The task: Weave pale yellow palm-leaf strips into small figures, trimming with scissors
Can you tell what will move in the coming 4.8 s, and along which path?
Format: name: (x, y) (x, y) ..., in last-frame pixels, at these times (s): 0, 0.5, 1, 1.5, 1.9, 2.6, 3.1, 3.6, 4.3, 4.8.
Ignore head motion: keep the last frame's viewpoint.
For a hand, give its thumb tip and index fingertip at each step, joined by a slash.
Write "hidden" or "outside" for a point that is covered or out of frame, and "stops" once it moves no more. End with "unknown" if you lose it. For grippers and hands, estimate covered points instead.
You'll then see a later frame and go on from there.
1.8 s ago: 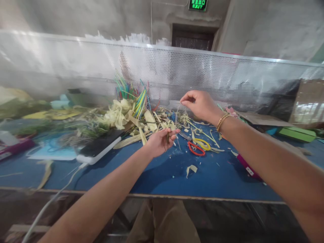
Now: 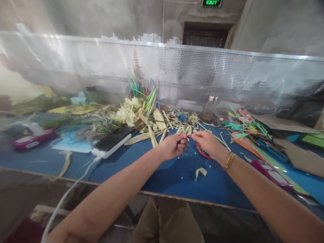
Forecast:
pale yellow palm-leaf strip bundle: (186, 134) (184, 135) (188, 133) (191, 133) (188, 133) (187, 145) (192, 141) (186, 133) (186, 134) (188, 133)
left hand: (187, 137)/(185, 139) (189, 141)/(186, 143) (188, 142)/(186, 142) (188, 142)/(186, 143) (187, 137)/(186, 138) (183, 141)/(184, 146) (187, 140)/(186, 146) (184, 136)/(185, 138) stops
right hand: (190, 133)/(192, 139) (186, 133)/(189, 138) (190, 139)/(189, 140) (187, 138)/(184, 139) (189, 137)/(187, 139) (187, 136)/(189, 141) (178, 121)/(176, 121) (185, 144)/(182, 138) (186, 137)/(185, 141) (183, 135)/(180, 136)

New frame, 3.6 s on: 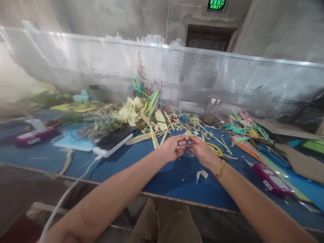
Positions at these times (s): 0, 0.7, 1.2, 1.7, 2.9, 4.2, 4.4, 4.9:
pale yellow palm-leaf strip bundle: (188, 135) (187, 136) (190, 134) (189, 138) (188, 139) (188, 143) (188, 140) (189, 144)
left hand: (186, 137)/(186, 139) (185, 136)/(184, 137) (186, 136)/(186, 138) (187, 136)/(188, 143) (188, 138)/(185, 143) (193, 146)/(189, 147) (194, 146)/(189, 146) (191, 147)/(187, 145)
right hand: (187, 145)/(184, 140) (188, 139)/(186, 142) (184, 137)/(182, 138) (190, 139)/(187, 140) (189, 140)/(193, 144) (190, 136)/(187, 136) (193, 143)/(190, 143) (193, 146)/(190, 145)

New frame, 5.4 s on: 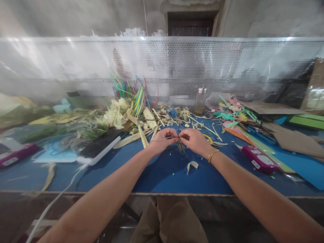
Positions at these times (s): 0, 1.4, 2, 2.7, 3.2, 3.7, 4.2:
thin binding thread: (169, 138) (165, 140) (165, 140) (167, 137) (179, 136) (177, 136) (177, 127)
left hand: (180, 140)/(177, 138) (177, 135)/(177, 136) (177, 135)/(176, 136) (174, 135)/(174, 137) (173, 128)/(170, 138) (181, 140)/(178, 142) (181, 142)/(178, 143)
right hand: (181, 139)/(181, 141) (181, 136)/(180, 137) (180, 135)/(180, 137) (190, 130)/(191, 134) (185, 137)/(186, 138) (179, 136)/(179, 137) (183, 127)/(186, 131)

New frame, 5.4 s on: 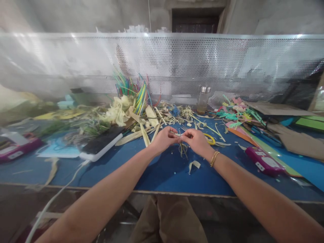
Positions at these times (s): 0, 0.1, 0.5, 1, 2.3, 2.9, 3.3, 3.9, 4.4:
red and yellow scissors: (209, 140) (209, 140) (209, 140) (209, 140) (209, 140) (209, 140) (209, 140) (197, 140) (198, 136)
pale yellow palm-leaf strip bundle: (182, 144) (181, 144) (181, 144) (181, 144) (180, 135) (179, 137) (178, 139) (181, 141) (181, 142)
left hand: (182, 141)/(176, 134) (182, 140)/(176, 133) (178, 138)/(180, 136) (179, 139)/(179, 140) (177, 130)/(174, 131) (177, 132)/(176, 130) (179, 134)/(180, 133) (180, 134)/(176, 139) (180, 134)/(176, 138)
right hand: (181, 138)/(182, 140) (181, 137)/(183, 140) (181, 137)/(185, 141) (182, 137)/(184, 140) (186, 132)/(187, 135) (187, 128)/(191, 132) (187, 129)/(189, 133) (199, 137)/(201, 135) (205, 141)/(202, 133)

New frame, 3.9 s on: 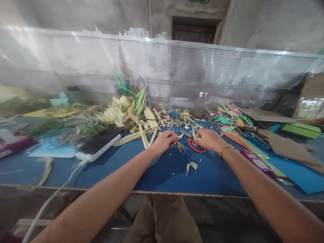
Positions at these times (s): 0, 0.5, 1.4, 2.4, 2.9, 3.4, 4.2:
red and yellow scissors: (194, 142) (196, 138) (192, 140) (191, 134) (188, 131) (192, 136) (207, 154)
pale yellow palm-leaf strip bundle: (180, 143) (180, 144) (180, 140) (175, 129) (175, 132) (179, 132) (177, 134)
left hand: (179, 136)/(175, 140) (179, 136)/(175, 140) (178, 133)/(175, 137) (178, 128)/(180, 135) (181, 133)/(178, 139) (181, 135)/(178, 137) (179, 137)/(178, 138)
right hand: (197, 139)/(199, 137) (202, 143)/(200, 135) (183, 138)/(189, 134) (184, 137)/(186, 125) (180, 138)/(185, 128) (181, 138)/(186, 133) (208, 150)/(197, 154)

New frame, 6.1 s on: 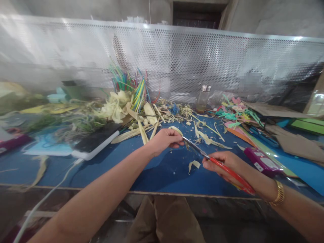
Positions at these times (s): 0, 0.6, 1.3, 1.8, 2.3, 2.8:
red and yellow scissors: (213, 161) (223, 146) (229, 163) stops
pale yellow palm-leaf strip bundle: (178, 132) (178, 135) (167, 151) (167, 151) (168, 112) (189, 108)
left hand: (184, 139)/(182, 141) (178, 139)/(176, 142) (181, 117)/(181, 119) (157, 122)/(157, 119) (180, 170)/(191, 166) (181, 141)/(181, 132)
right hand: (203, 168)/(209, 170) (218, 149)/(223, 143) (174, 124)/(174, 124) (194, 131)/(197, 130) (178, 119)/(181, 120) (197, 114)/(200, 115)

